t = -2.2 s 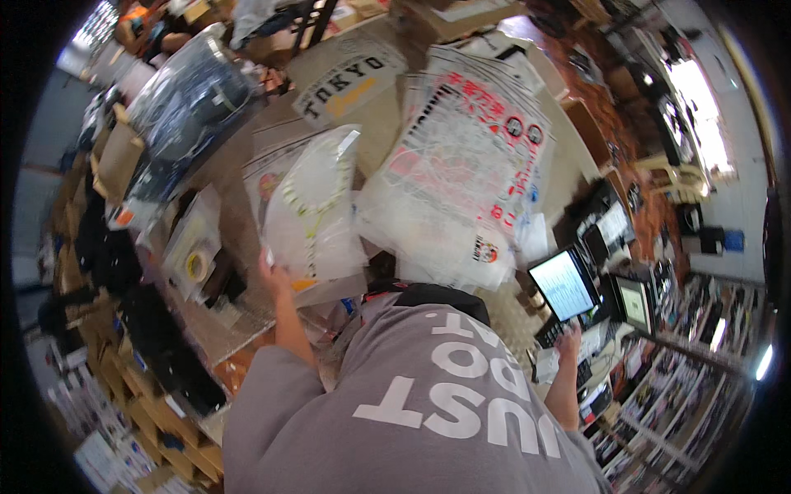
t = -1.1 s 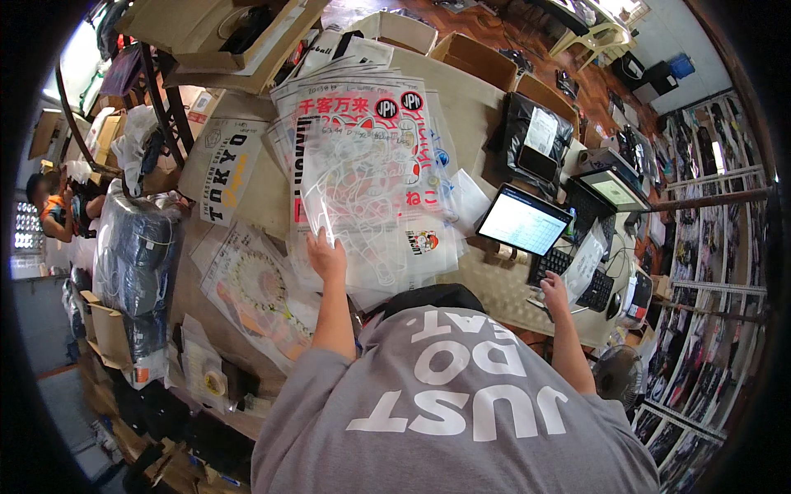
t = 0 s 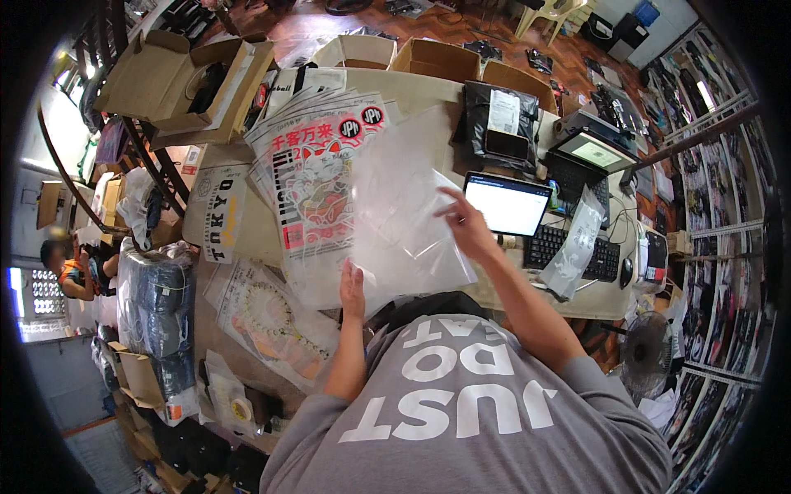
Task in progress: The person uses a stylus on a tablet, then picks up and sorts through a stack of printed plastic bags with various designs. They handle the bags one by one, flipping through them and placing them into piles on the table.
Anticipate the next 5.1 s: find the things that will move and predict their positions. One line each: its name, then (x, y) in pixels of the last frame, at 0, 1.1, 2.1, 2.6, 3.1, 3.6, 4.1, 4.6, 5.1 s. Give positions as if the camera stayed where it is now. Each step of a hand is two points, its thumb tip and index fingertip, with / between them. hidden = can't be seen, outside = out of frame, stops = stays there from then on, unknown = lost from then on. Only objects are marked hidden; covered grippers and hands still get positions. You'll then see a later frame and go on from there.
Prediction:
clear sheet with white Pickle Babe line art: (414, 228) (562, 255) (619, 239) (619, 239) hidden hidden hidden hidden hidden
clear sheet with white Dink line art: (393, 204) (393, 201) (576, 217) (562, 256) (563, 264) (570, 260) (582, 249) stops
lucky cat sheet with black LUCKY lettering: (321, 201) (321, 201) (321, 201) (321, 201) (321, 201) (321, 201) (321, 201) (324, 202) (338, 196)
left hand: (366, 273)/(346, 261) (403, 226)/(396, 218) (593, 292)/(605, 269) (584, 321)/(595, 305) (503, 282)/(493, 254) (365, 277)/(349, 266) (381, 258)/(370, 236) (363, 243)/(362, 237) (363, 248)/(362, 241)
right hand: (451, 223)/(441, 191) (593, 289)/(594, 280) (620, 250)/(612, 242) (583, 277)/(582, 265) (596, 281)/(598, 273) (607, 267)/(613, 258) (569, 280)/(574, 267) (544, 266)/(546, 254) (476, 229)/(469, 230)

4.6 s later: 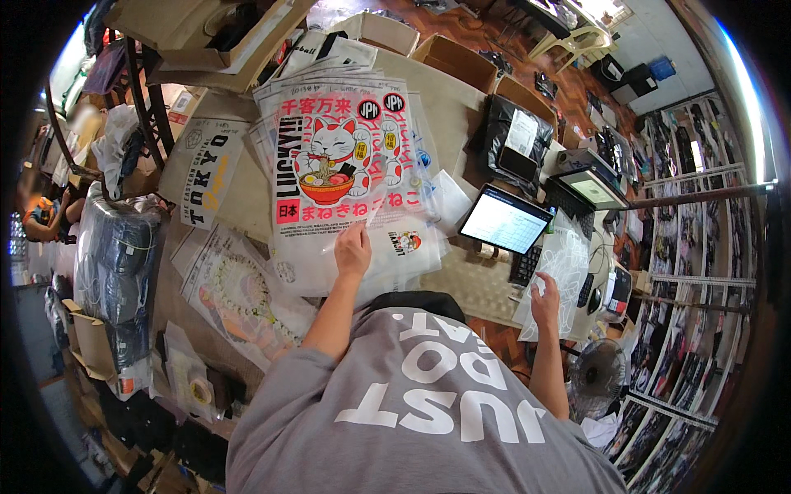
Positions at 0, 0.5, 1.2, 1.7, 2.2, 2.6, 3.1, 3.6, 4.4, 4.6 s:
lucky cat sheet with black LUCKY lettering: (328, 182) (350, 180) (396, 191) (482, 140) (478, 159) (483, 161) (492, 161) (502, 152) stops
lucky cat sheet with two small logos: (389, 170) (389, 170) (389, 170) (389, 170) (389, 170) (389, 170) (389, 170) (358, 175) (365, 177) (386, 170)
left hand: (364, 232)/(363, 226) (373, 241)/(372, 233) (406, 286)/(409, 278) (475, 217)/(483, 203) (335, 329)/(327, 318) (340, 319)/(330, 308) (394, 263)/(377, 235) (374, 247)/(367, 230) (398, 267)/(392, 243) (414, 260)/(411, 238)
right hand: (535, 285)/(539, 274) (482, 240)/(473, 239) (424, 160)/(420, 152) (543, 135)/(546, 123) (538, 166)/(544, 157) (531, 182)/(540, 178) (546, 194)/(555, 187) (507, 199)/(508, 192) (418, 147)/(416, 137) (431, 145)/(438, 136)

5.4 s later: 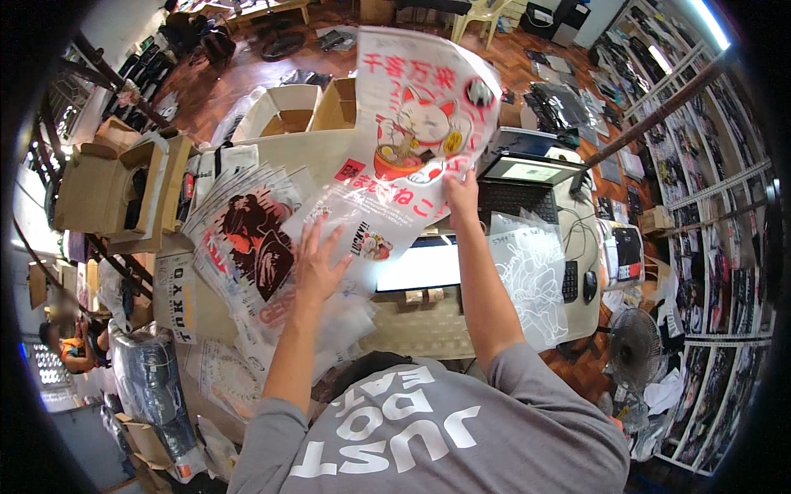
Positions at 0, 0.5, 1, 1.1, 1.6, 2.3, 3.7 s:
lucky cat sheet with two small logos: (402, 154) (416, 183) (409, 182) (401, 181) (395, 156) (410, 175) (419, 187)
left hand: (348, 261)/(341, 228) (322, 355)/(307, 340) (318, 369)/(304, 357) (317, 369)/(303, 356) (311, 379)/(298, 368) (318, 398)/(301, 386) (324, 364)/(315, 350)
right hand: (444, 178)/(452, 165) (451, 206)/(449, 199) (441, 194)/(442, 192) (437, 179)/(438, 175) (459, 68)/(456, 57) (450, 170)/(468, 158) (455, 175)/(449, 172)

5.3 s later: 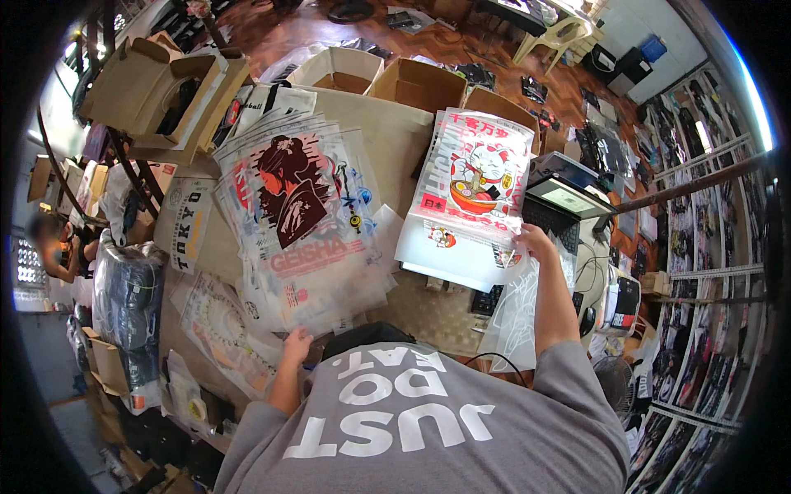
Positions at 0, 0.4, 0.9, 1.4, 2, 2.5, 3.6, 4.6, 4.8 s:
geisha print sheet: (298, 210) (298, 210) (300, 209) (298, 209) (305, 255) (443, 136) (477, 188) (480, 203) (482, 206)
red oni mask print sheet: hidden hidden hidden hidden (298, 209) (298, 209) (298, 209) (313, 218) (313, 218)
left hand: (308, 335)/(299, 328) (295, 297)/(267, 294) (289, 285)/(282, 279) (282, 279)/(282, 275) (279, 309)/(280, 294) (359, 205)/(363, 182) (304, 277)/(278, 267) (295, 268)/(283, 259) (301, 272)/(291, 254)
right hand: (516, 239)/(523, 225) (526, 230)/(524, 221) (418, 261)/(416, 255) (374, 267)/(380, 260) (356, 243)/(344, 244) (518, 102)/(514, 89) (519, 185)/(524, 174) (516, 226)/(524, 227) (517, 229)/(528, 228)

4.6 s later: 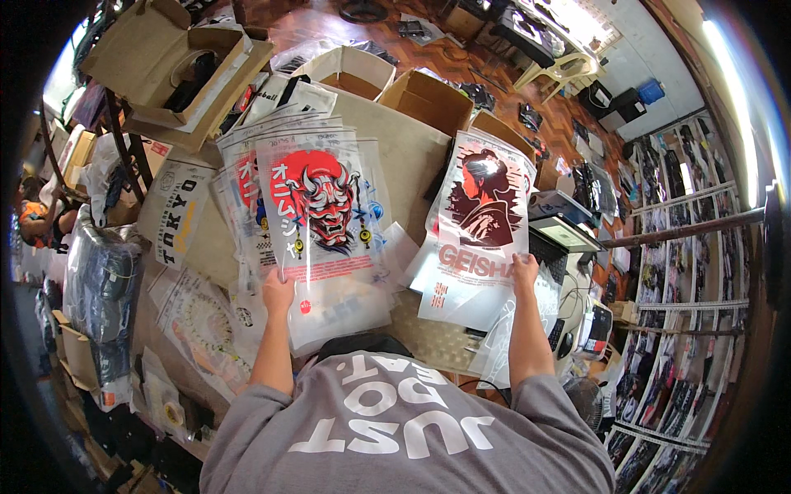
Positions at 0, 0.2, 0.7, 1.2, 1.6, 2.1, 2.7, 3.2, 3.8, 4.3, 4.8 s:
red oni mask print sheet: (324, 232) (325, 233) (310, 240) (428, 220) (492, 222) (476, 235) (468, 229) (468, 229) (468, 229) (468, 229) hidden
Subaru Impreza print sheet: (256, 216) (256, 216) (256, 216) (256, 216) (256, 216) (256, 216) (297, 228) (297, 228) (435, 199) (473, 225) (475, 227)
left hand: (291, 280)/(278, 268) (298, 284)/(288, 264) (274, 283)/(270, 256) (378, 260)/(367, 228) (435, 254)/(417, 227) (297, 292)/(270, 281) (279, 294)/(262, 286) (270, 274)/(264, 255) (382, 229)/(362, 201) (378, 259)/(367, 243) (290, 293)/(266, 285)
right hand: (512, 253)/(517, 253) (512, 256)/(522, 254) (381, 249)/(375, 254) (490, 189)/(488, 161) (525, 270)/(533, 259) (515, 277)/(525, 271) (414, 277)/(415, 265) (380, 272)/(379, 273) (493, 180)/(502, 161) (504, 280)/(514, 272) (518, 281)/(529, 272)

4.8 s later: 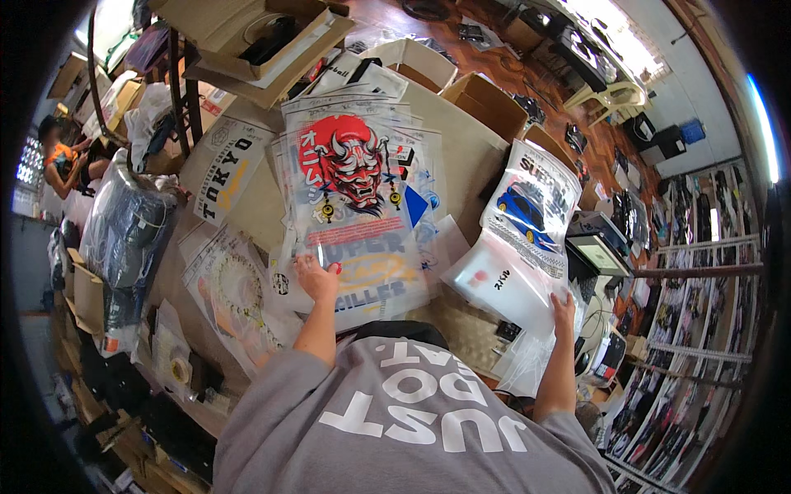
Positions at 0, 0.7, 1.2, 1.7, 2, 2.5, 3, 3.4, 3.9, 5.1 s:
red oni mask print sheet: (351, 198) (357, 200) (476, 192) (520, 231) (522, 236) (521, 229) (521, 229) (521, 229) hidden hidden
MK4 Supra print sheet: (360, 256) (360, 256) (360, 256) (360, 256) (357, 218) (352, 224) (362, 252) (493, 225) (518, 239) (621, 296)
left hand: (332, 266)/(309, 254) (317, 249)/(312, 234) (415, 234)/(405, 213) (377, 249)/(356, 232) (329, 271)/(309, 255) (339, 268)/(327, 248) (323, 283)/(318, 261) (424, 246)/(412, 209) (453, 275)/(447, 249) (315, 261)/(280, 253)
right hand: (553, 293)/(563, 287) (440, 231)/(429, 237) (525, 195)/(527, 175) (541, 289)/(548, 282) (546, 291)/(558, 290) (479, 257)/(483, 247) (402, 257)/(410, 243) (534, 212)/(542, 192) (542, 262)/(550, 255) outside

